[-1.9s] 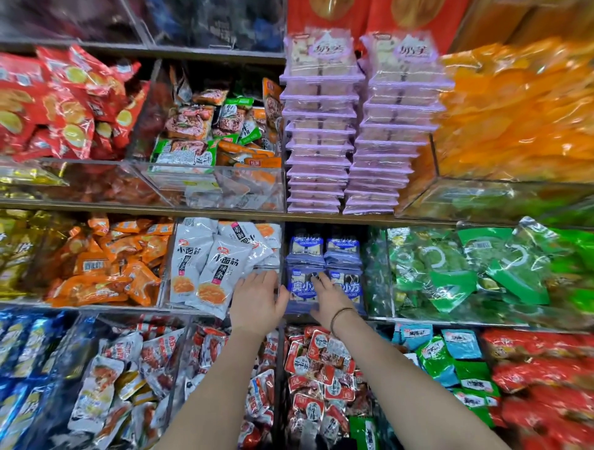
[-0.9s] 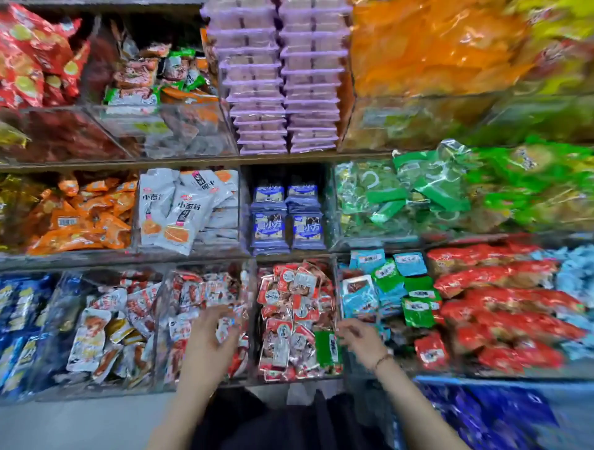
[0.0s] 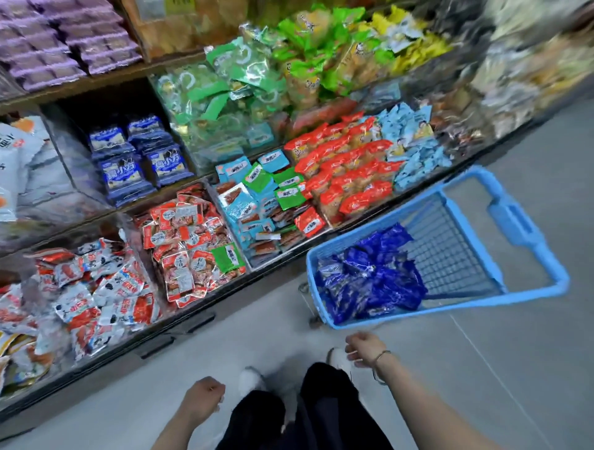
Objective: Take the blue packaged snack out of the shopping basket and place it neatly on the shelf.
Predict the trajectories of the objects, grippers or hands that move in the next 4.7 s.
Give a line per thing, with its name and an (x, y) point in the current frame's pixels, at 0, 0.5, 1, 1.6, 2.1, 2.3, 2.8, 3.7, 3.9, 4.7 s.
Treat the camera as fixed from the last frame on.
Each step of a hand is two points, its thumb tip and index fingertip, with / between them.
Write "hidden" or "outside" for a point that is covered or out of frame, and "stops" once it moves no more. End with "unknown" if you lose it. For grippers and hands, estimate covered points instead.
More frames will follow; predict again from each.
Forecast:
blue snack packet: hidden hidden hidden (352, 300) (349, 266) (341, 269) (342, 267) (328, 271) (309, 286) (304, 303)
blue snack packet: hidden hidden hidden hidden (372, 280) (371, 272) (361, 274) (345, 283) (328, 298) (321, 309)
blue snack packet: hidden hidden hidden hidden hidden hidden hidden (366, 250) (362, 253) (379, 248)
left hand: (220, 391)/(219, 399) (318, 325)/(323, 327) (322, 291)/(320, 294) (323, 292)/(318, 287) (350, 264)/(348, 269) (334, 267)/(339, 266) (359, 281)/(351, 267) (346, 273)/(341, 269) (328, 287)/(322, 284) (325, 301)/(321, 296)
right hand: (349, 342)/(348, 345) (412, 288)/(412, 290) (369, 297)/(358, 276) (361, 301)/(352, 288) (367, 268)/(362, 260) (372, 262)/(373, 263) (366, 264)/(364, 254) (354, 275)/(353, 278) (368, 269)/(372, 269) (380, 257)/(379, 254)

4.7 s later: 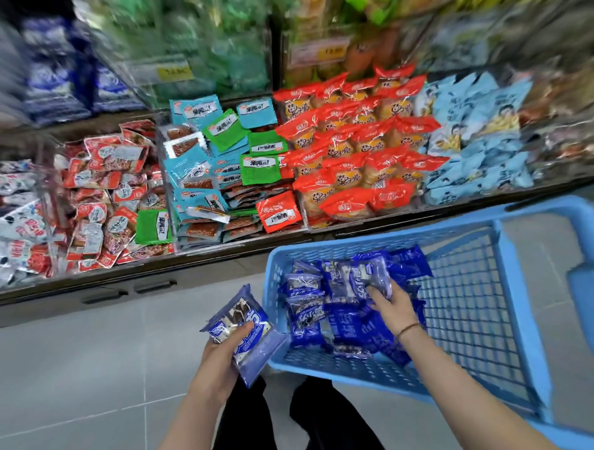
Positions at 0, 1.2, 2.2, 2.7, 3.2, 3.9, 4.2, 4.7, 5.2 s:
blue snack packet: (226, 320) hidden hidden hidden hidden outside outside outside outside
blue snack packet: (247, 336) outside outside outside outside outside (28, 38) (42, 30) (28, 20)
blue snack packet: (369, 276) (184, 278) (73, 109) (100, 71) (103, 72) (106, 66) stops
left hand: (255, 328)/(258, 317) outside outside outside outside outside outside outside outside
right hand: (368, 288)/(369, 283) (195, 264)/(200, 263) (75, 127)/(84, 118) (93, 74)/(114, 87) (99, 87)/(118, 104) outside/(29, 72) (18, 45)/(66, 56) (37, 38)/(70, 49) (20, 36)/(36, 41)

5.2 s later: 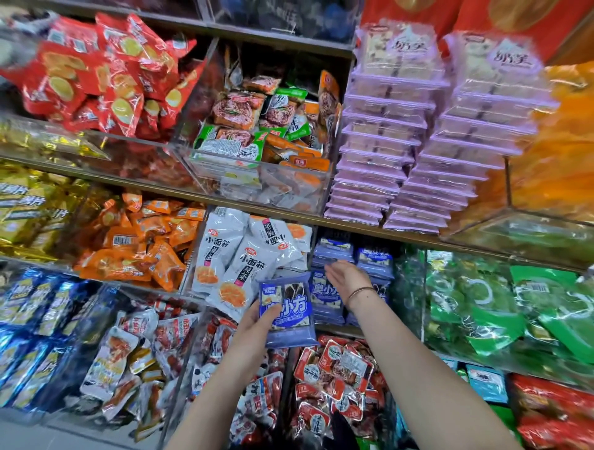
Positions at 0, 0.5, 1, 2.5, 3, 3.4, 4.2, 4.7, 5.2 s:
blue snack packet: (287, 310) (334, 308) (371, 261) (380, 259) (380, 259) (380, 259) hidden hidden hidden
left hand: (280, 304)/(279, 298) (324, 289)/(325, 297) (311, 300)/(300, 297) outside outside outside outside outside outside
right hand: (331, 266)/(331, 263) (342, 324)/(341, 323) (377, 267)/(375, 269) outside outside outside outside outside outside

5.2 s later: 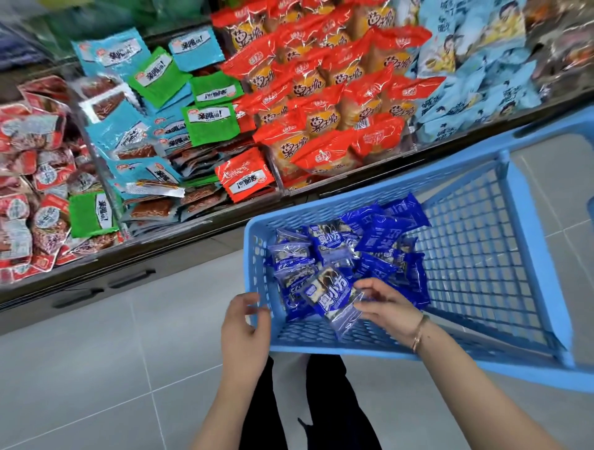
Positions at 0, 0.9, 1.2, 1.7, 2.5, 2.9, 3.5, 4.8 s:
blue snack packet: (333, 297) (215, 306) (223, 300) (221, 298) hidden hidden hidden hidden
blue snack packet: (296, 277) (296, 277) (293, 291) (301, 290) (252, 292) (251, 291) (244, 285) outside
blue snack packet: (329, 238) (329, 238) (329, 238) (329, 238) (330, 239) (330, 239) (287, 284) (157, 312)
left hand: (262, 308)/(263, 298) (216, 314)/(217, 299) (222, 308)/(224, 293) (214, 294)/(219, 285) (257, 290)/(250, 273) (255, 289)/(247, 275) (257, 275)/(250, 270) outside
right hand: (352, 307)/(350, 290) (308, 287)/(310, 283) (303, 301)/(310, 285) (313, 302)/(307, 288) (336, 249)/(336, 258) (328, 246)/(327, 249) (284, 299)/(305, 285) (188, 319)/(172, 328)

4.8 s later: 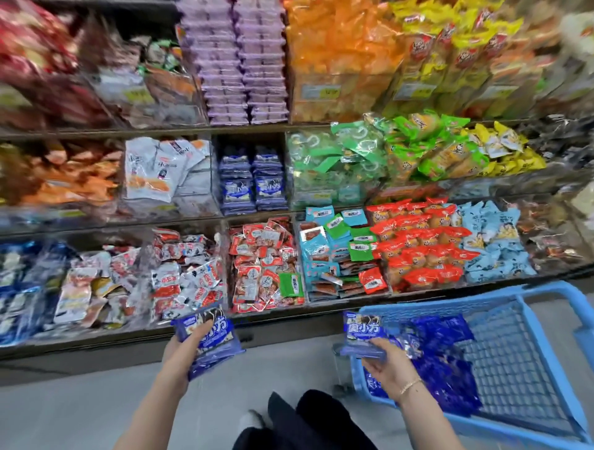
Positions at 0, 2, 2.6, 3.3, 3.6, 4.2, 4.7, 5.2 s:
blue snack packet: hidden hidden hidden (200, 235) (196, 236) (202, 235) (236, 212) (255, 168)
blue snack packet: (208, 338) (168, 232) (209, 225) (258, 161) (262, 157) (262, 151) stops
blue snack packet: (364, 334) (235, 159) (232, 152) stops
left hand: (211, 325)/(205, 327) (168, 224)/(162, 231) (213, 216)/(204, 229) (193, 223)/(199, 230) (188, 223)/(190, 233) (194, 223)/(198, 232) (232, 203)/(235, 206) (219, 182)/(209, 186)
right hand: (372, 343)/(372, 343) (236, 164)/(239, 167) (218, 228)/(226, 234) (264, 170)/(264, 174) (269, 155)/(271, 166) (278, 147)/(270, 160) (245, 214)/(244, 216) (259, 171)/(256, 176)

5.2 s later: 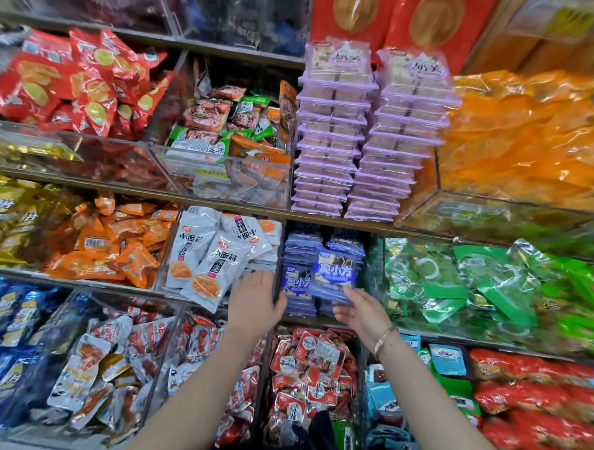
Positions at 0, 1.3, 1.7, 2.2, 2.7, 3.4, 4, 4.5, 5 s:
blue snack packet: (333, 276) (341, 247) (347, 246) (347, 246) (347, 246) (347, 246) hidden hidden hidden
left hand: (282, 288)/(268, 288) (275, 292)/(268, 294) (273, 308)/(268, 299) outside outside outside outside outside outside
right hand: (339, 288)/(333, 291) (324, 239)/(323, 239) (341, 303)/(332, 300) outside outside outside outside outside outside

